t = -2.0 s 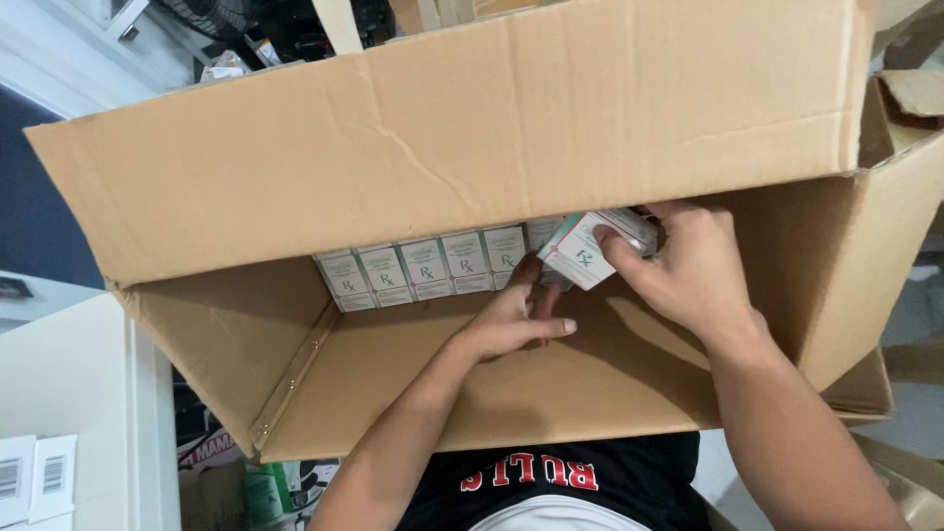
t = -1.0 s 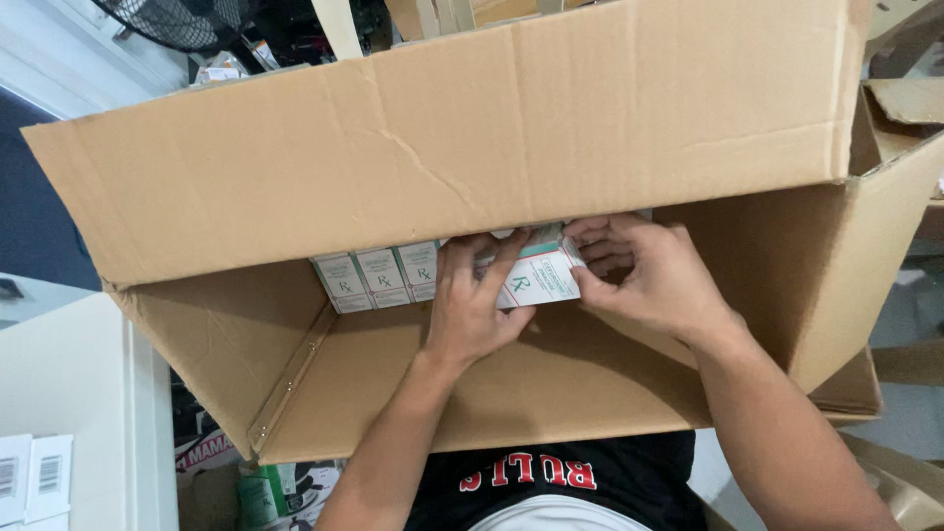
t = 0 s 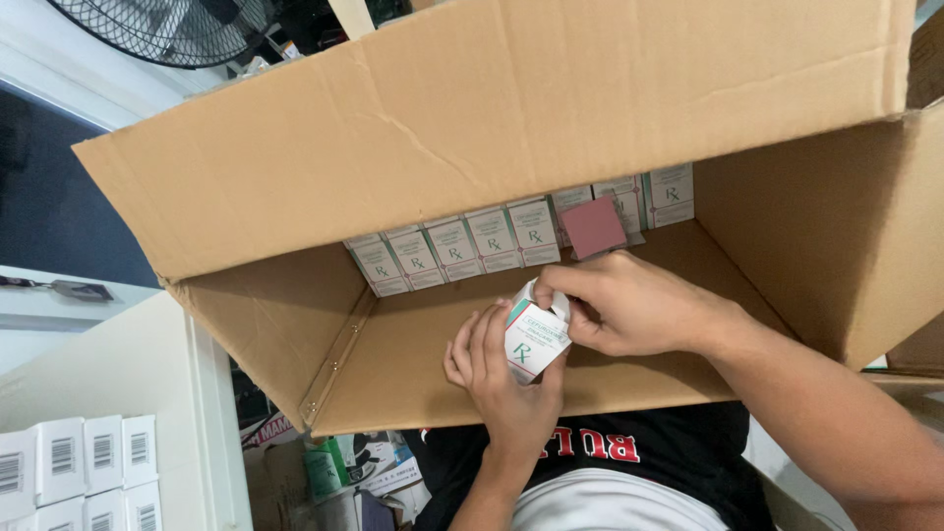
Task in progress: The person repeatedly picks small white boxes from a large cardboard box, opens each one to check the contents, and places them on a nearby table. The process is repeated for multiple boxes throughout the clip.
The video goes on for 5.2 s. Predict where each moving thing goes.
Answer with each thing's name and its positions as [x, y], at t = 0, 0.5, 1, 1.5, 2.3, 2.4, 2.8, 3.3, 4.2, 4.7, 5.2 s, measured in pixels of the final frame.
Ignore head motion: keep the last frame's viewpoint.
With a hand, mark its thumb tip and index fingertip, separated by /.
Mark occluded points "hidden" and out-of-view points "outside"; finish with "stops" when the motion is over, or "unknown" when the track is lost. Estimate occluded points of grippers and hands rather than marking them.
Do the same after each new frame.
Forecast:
small white Rx medicine box: [535, 333] [533, 329] [527, 335] [526, 338] [527, 339] [519, 339] [506, 337] [506, 337] [549, 332] stops
left hand: [564, 345]/[506, 304] [554, 347]/[497, 310] [553, 344]/[495, 310] [555, 350]/[490, 316] [558, 344]/[498, 303] [554, 343]/[488, 305] [548, 338]/[471, 304] [542, 336]/[477, 301] [580, 349]/[523, 295] stops
right hand: [575, 314]/[549, 304] [585, 303]/[537, 301] [551, 352]/[544, 336] [530, 339]/[551, 334] [546, 324]/[505, 298] [536, 329]/[524, 319] [532, 313]/[527, 315] [544, 328]/[516, 315] [546, 320]/[548, 332] [559, 332]/[547, 322] [563, 335]/[569, 313]

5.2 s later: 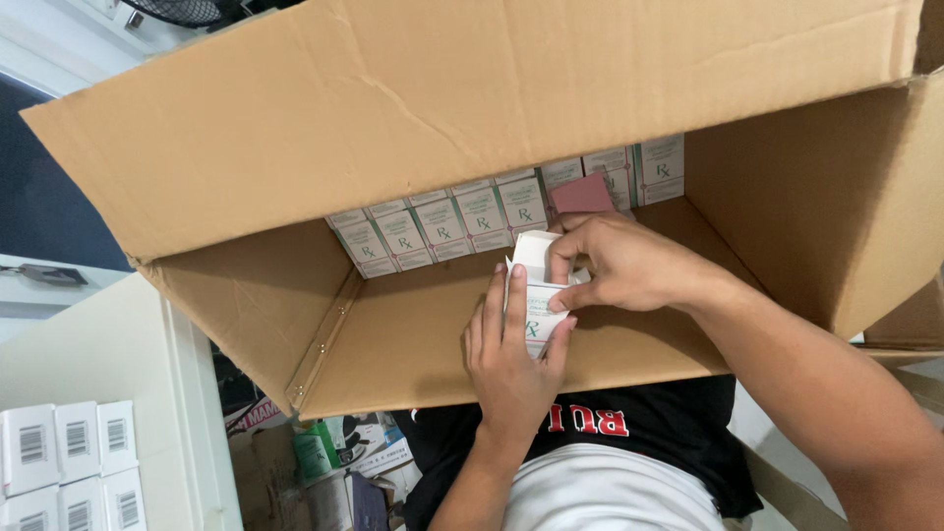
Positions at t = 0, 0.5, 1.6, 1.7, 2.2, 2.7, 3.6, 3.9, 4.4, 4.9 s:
small white Rx medicine box: [541, 307] [539, 310] [533, 318] [532, 318] [527, 323] [541, 325] [544, 330] [538, 334] [529, 331] [434, 325]
left hand: [571, 321]/[515, 268] [565, 326]/[498, 270] [569, 329]/[485, 299] [567, 329]/[483, 298] [534, 315]/[483, 272] [540, 320]/[494, 275] [522, 316]/[505, 289] [515, 316]/[477, 278] [505, 306]/[495, 284] [491, 378]/[446, 325]
right hand: [557, 311]/[563, 288] [540, 261]/[555, 270] [547, 281]/[542, 273] [548, 284]/[542, 273] [545, 297]/[538, 275] [549, 290]/[550, 273] [536, 266]/[531, 225] [542, 278]/[536, 265] [541, 293]/[530, 282] [496, 234]/[481, 224]

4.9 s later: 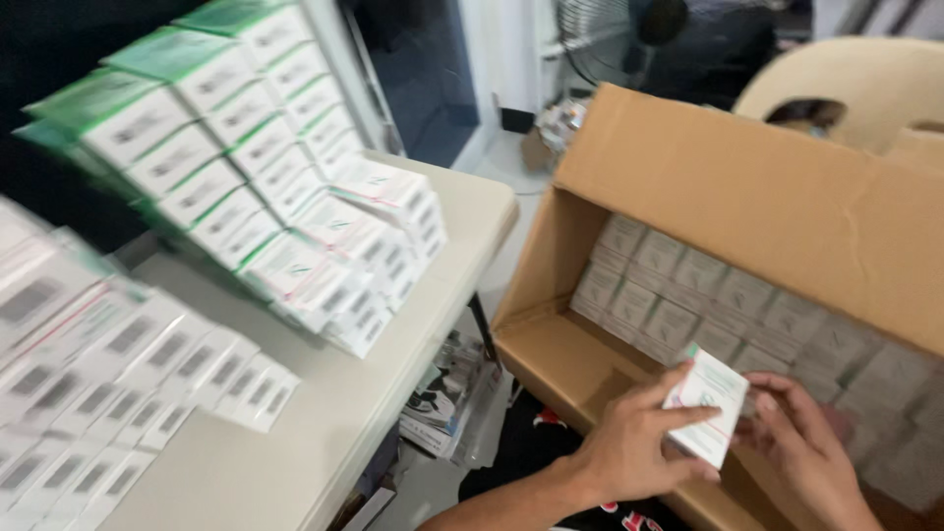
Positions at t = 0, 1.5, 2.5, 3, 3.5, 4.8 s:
small white Rx medicine box: hidden [760, 411] [758, 445] [764, 454] [777, 457] [764, 440]
left hand: [720, 481]/[719, 414] [707, 483]/[732, 440] [750, 485]/[747, 391] [780, 506]/[767, 408] [777, 497]/[775, 397] [756, 470]/[760, 394]
right hand: [766, 397]/[750, 380] [750, 453]/[752, 426] [766, 457]/[784, 415] [781, 458]/[789, 414] [788, 462]/[802, 416] [804, 450]/[801, 414]

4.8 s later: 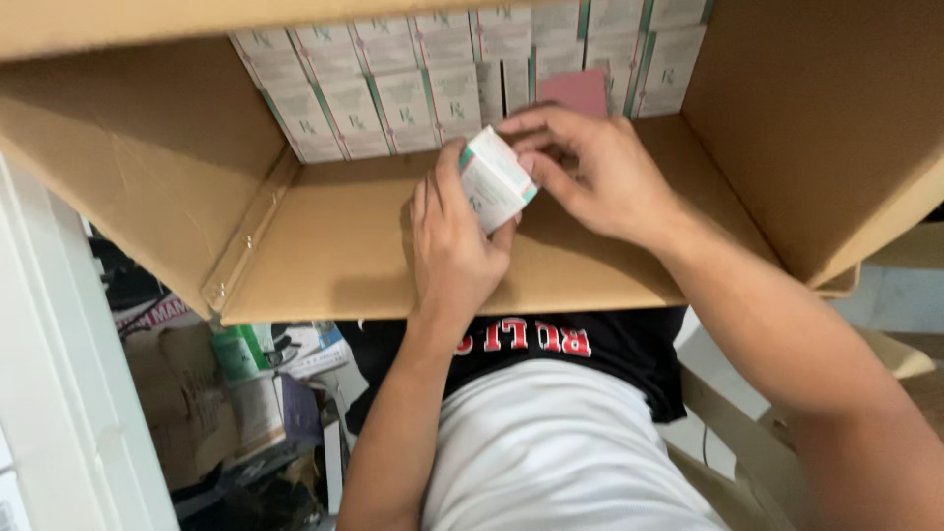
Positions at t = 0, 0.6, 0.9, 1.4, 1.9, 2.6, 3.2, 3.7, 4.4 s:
small white Rx medicine box: [494, 180] [493, 178] [503, 181] [514, 171] [495, 180] [506, 190] [485, 178] [472, 176] [483, 186]
left hand: [509, 211]/[457, 135] [503, 211]/[460, 137] [509, 226]/[473, 133] [509, 204]/[475, 150] [529, 217]/[459, 143] [501, 224]/[482, 150] [492, 210]/[463, 135] [489, 205]/[443, 132] [509, 208]/[457, 133]
right hand: [528, 162]/[505, 124] [526, 167]/[503, 129] [544, 198]/[494, 143] [531, 170]/[510, 138] [518, 178]/[509, 149] [541, 180]/[525, 122] [529, 190]/[496, 172] [521, 198]/[516, 181] [513, 186]/[513, 146]

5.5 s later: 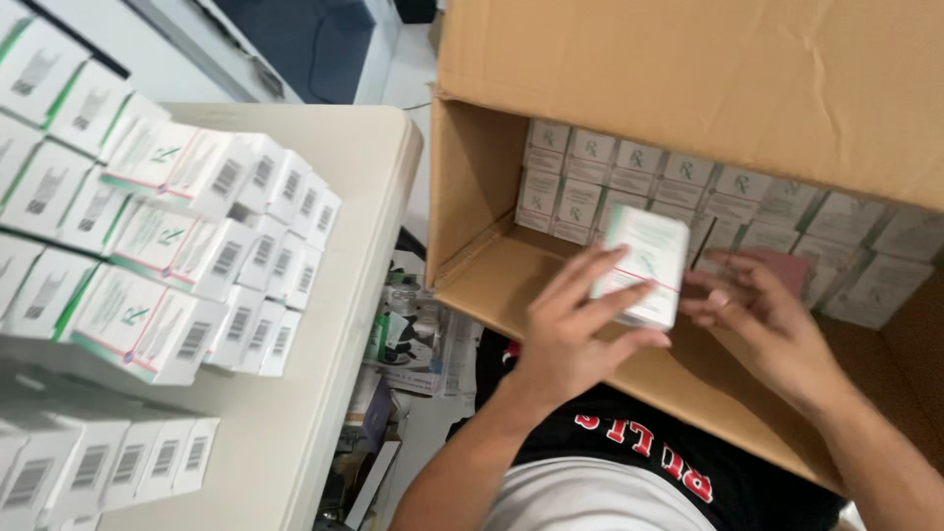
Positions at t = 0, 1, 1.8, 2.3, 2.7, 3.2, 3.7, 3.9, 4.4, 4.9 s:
small white Rx medicine box: [642, 265] [162, 201] hidden hidden hidden hidden hidden hidden hidden hidden
small white Rx medicine box: [683, 180] [683, 180] [683, 180] [693, 238] [702, 293] [670, 305] [624, 319] [625, 321] [627, 323] [631, 328]
left hand: [673, 341]/[655, 278] [249, 206]/[174, 167] [712, 244]/[737, 218] [727, 218]/[741, 197] [679, 296]/[756, 244] [681, 350]/[683, 260] [657, 339]/[689, 267] [674, 358]/[693, 273] [669, 346]/[700, 275] [681, 327]/[668, 275]
right hand: [720, 296]/[712, 259] [681, 319]/[682, 287] [692, 339]/[684, 317] [694, 343]/[685, 318] [780, 298]/[834, 226] [729, 316]/[748, 283] [712, 321]/[715, 288] [716, 329]/[717, 281] [708, 336]/[711, 287] [720, 335]/[717, 284]

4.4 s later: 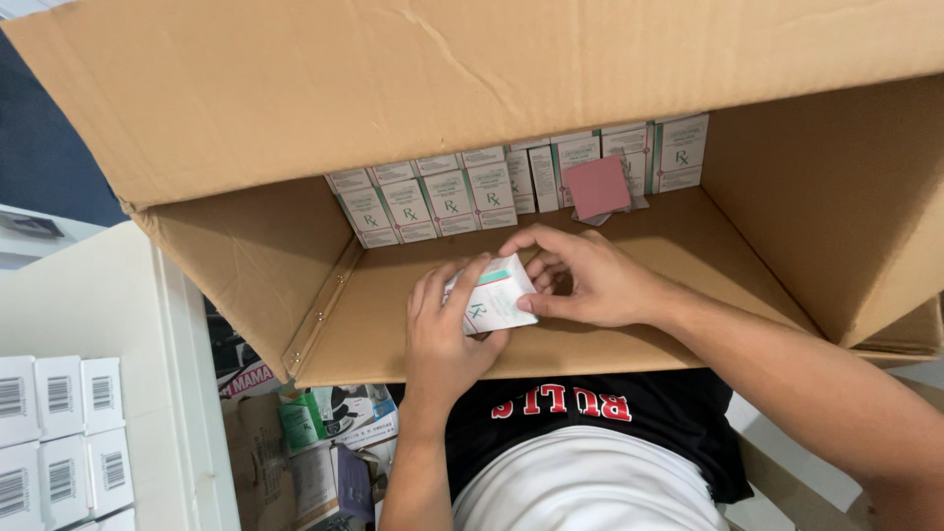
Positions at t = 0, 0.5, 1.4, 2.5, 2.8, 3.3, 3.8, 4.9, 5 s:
left hand: [506, 322]/[487, 252] [493, 311]/[471, 258] [516, 339]/[480, 267] [507, 319]/[458, 261] [505, 314]/[452, 254] [513, 318]/[458, 264] [516, 338]/[453, 265] [499, 351]/[467, 274] [496, 354]/[464, 274]
right hand: [524, 302]/[507, 254] [528, 300]/[499, 257] [531, 296]/[512, 264] [554, 275]/[521, 275] [532, 291]/[511, 275] [525, 307]/[539, 292] [522, 322]/[513, 305] [523, 304]/[495, 277] [530, 314]/[489, 311]

